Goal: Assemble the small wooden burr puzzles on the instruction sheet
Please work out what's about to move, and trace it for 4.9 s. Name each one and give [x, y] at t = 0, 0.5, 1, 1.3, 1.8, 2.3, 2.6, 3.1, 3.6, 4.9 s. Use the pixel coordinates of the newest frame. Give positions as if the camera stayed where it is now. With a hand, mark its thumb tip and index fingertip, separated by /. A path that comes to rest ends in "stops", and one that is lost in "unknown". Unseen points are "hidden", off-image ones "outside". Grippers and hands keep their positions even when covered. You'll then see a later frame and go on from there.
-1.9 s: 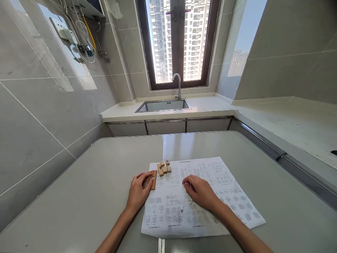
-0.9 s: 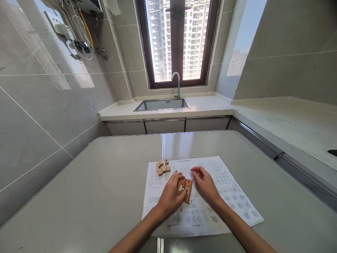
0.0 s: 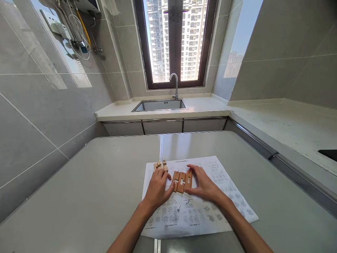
dark wooden slotted plank: [189, 180] [185, 176] [189, 171] [188, 171] [188, 167] [188, 168] [186, 170] [185, 172] [185, 174] [183, 181]
dark wooden notched plank: [175, 181] [176, 181] [177, 180] [175, 172] [180, 174] [179, 175] [178, 175] [177, 176] [177, 177] [178, 182]
left hand: [173, 182]/[172, 181] [178, 187]/[172, 185] [176, 185]/[173, 189] [169, 172]/[170, 182] [174, 175]/[175, 187] [174, 176]/[172, 188] [172, 175]/[169, 187] [172, 175]/[168, 186] [173, 177]/[167, 189] [176, 178]/[170, 192]
right hand: [187, 189]/[187, 167] [184, 180]/[187, 165] [186, 174]/[191, 164] [187, 174]/[189, 164] [196, 169]/[190, 164] [194, 174]/[187, 164] [190, 178]/[187, 166] [189, 180]/[186, 167] [190, 183]/[184, 167] [183, 196]/[179, 170]

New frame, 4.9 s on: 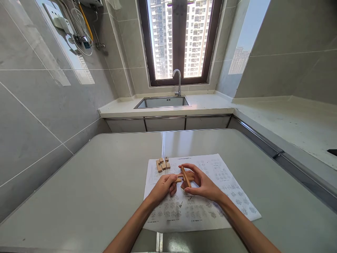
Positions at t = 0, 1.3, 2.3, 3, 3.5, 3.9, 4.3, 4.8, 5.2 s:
dark wooden slotted plank: [185, 177] [177, 166] [174, 163] [174, 163] [175, 164] [176, 165] [178, 168] [183, 174] [187, 174]
dark wooden notched plank: [180, 178] [175, 166] [173, 165] [173, 165] [176, 170] [178, 171] [179, 174] [181, 176] [184, 174]
dark wooden notched plank: [184, 185] [186, 182] [195, 166] [187, 166] [185, 167] [184, 169] [182, 170] stops
left hand: [178, 174]/[172, 188] [170, 167]/[170, 180] [169, 166]/[170, 177] [171, 167]/[171, 177] [175, 170]/[175, 180] [176, 172]/[175, 182] [178, 175]/[176, 185] [179, 179]/[178, 190] [175, 174]/[172, 190]
right hand: [185, 192]/[181, 167] [183, 194]/[182, 167] [196, 166]/[194, 158] [191, 171]/[185, 163] [190, 174]/[183, 165] [189, 174]/[183, 166] [188, 175]/[183, 174] [185, 176]/[182, 180] [185, 179]/[183, 184]

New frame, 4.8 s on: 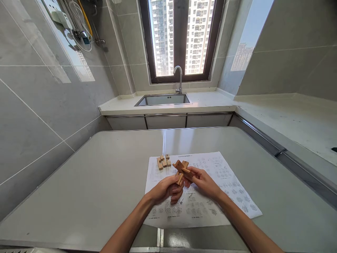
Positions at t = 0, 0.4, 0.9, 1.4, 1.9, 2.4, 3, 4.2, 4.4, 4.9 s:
dark wooden slotted plank: [184, 171] [188, 172] [197, 157] [215, 157] stops
dark wooden notched plank: [182, 174] [185, 171] [197, 157] hidden hidden hidden hidden hidden hidden hidden
dark wooden notched plank: [181, 168] [182, 167] [196, 155] [214, 154] stops
light wooden notched block: [160, 164] [160, 164] [160, 164] [160, 164] [160, 164] [160, 164] [161, 163] [168, 166] [171, 169] [171, 176]
light wooden notched block: [168, 161] [168, 161] [168, 161] [168, 161] [168, 161] [168, 161] [168, 160] [173, 165] [175, 168] [182, 175]
light wooden notched block: [164, 162] [164, 162] [164, 162] [164, 162] [164, 162] [164, 162] [164, 162] [170, 166] [173, 168] [178, 176]
left hand: [180, 176]/[179, 187] [176, 171]/[173, 187] [174, 166]/[173, 180] [179, 171]/[173, 181] [175, 168]/[169, 176] [169, 168]/[165, 160] [169, 168]/[164, 154] [174, 173]/[171, 157] [177, 177]/[175, 159] [178, 194]/[177, 169]
right hand: [186, 173]/[182, 177] [186, 176]/[184, 181] [198, 160]/[197, 162] [213, 154]/[214, 159] [205, 157]/[206, 160] [188, 167]/[190, 171] [188, 166]/[189, 170] [187, 168]/[188, 171] [186, 168]/[188, 172] [184, 175]/[184, 176]

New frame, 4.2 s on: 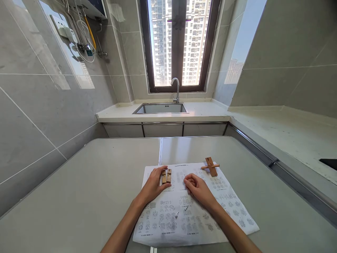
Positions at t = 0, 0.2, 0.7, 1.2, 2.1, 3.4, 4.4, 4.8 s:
light wooden notched block: [164, 177] [167, 180] [166, 188] [168, 183] [172, 185] [173, 196] [174, 186] [162, 173]
light wooden notched block: [169, 176] [172, 179] [178, 187] [179, 186] [172, 184] [173, 187] [173, 181] [162, 171]
light wooden notched block: [166, 177] [169, 179] [174, 187] [174, 187] hidden hidden hidden [173, 188]
left hand: [170, 185]/[168, 167] [173, 189]/[172, 170] [174, 208]/[173, 180] [173, 197]/[171, 175] [176, 199]/[175, 176] [174, 184]/[178, 186] [180, 196]/[176, 178] [168, 176]/[163, 167]
right hand: [183, 179]/[185, 183] [183, 180]/[184, 184] [180, 187]/[181, 188] [177, 195]/[180, 191] [179, 185]/[179, 185] [177, 187]/[174, 191] [182, 179]/[179, 182] [176, 191]/[176, 189]

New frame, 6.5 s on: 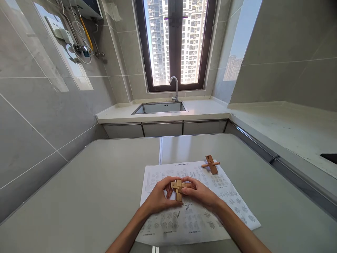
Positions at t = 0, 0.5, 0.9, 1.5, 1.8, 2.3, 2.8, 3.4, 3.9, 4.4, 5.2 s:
light wooden notched block: [179, 192] [177, 187] [178, 187] [185, 172] [197, 169] stops
light wooden notched block: [177, 185] [175, 181] [175, 185] [185, 172] hidden hidden hidden hidden hidden hidden hidden
light wooden notched block: [185, 186] [177, 183] [178, 185] [185, 172] hidden hidden hidden hidden hidden hidden hidden
left hand: [182, 206]/[182, 180] [181, 199]/[179, 177] [183, 201]/[180, 177] [179, 188]/[173, 169] [174, 182]/[172, 173] [176, 186]/[178, 186] [177, 194]/[180, 196] stops
right hand: [183, 190]/[179, 183] [182, 182]/[178, 182] [182, 182]/[187, 193] [190, 170]/[189, 182] [198, 166]/[198, 173] [183, 179]/[185, 185] [181, 188]/[181, 193] stops

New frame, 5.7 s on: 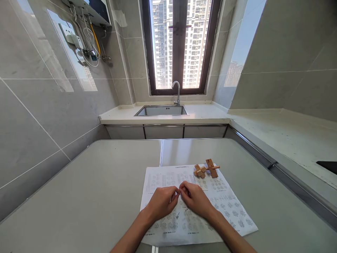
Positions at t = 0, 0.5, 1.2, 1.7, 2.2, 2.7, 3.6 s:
dark wooden slotted plank: [212, 168] [212, 168] [212, 168] [212, 168] [213, 168] [213, 168] [175, 182]
dark wooden notched plank: [212, 168] [212, 168] [212, 168] [212, 168] [211, 166] [211, 165] [175, 179]
left hand: [176, 195]/[178, 198] [176, 195]/[179, 197] [177, 195]/[178, 199] [176, 196]/[179, 197] [177, 196]/[180, 198] [176, 197]/[180, 198] [178, 193]/[174, 171]
right hand: [182, 190]/[181, 194] [182, 191]/[181, 194] [182, 190]/[181, 194] [180, 187]/[181, 192] [207, 166]/[204, 174] [210, 167]/[209, 172] [179, 189]/[179, 197]

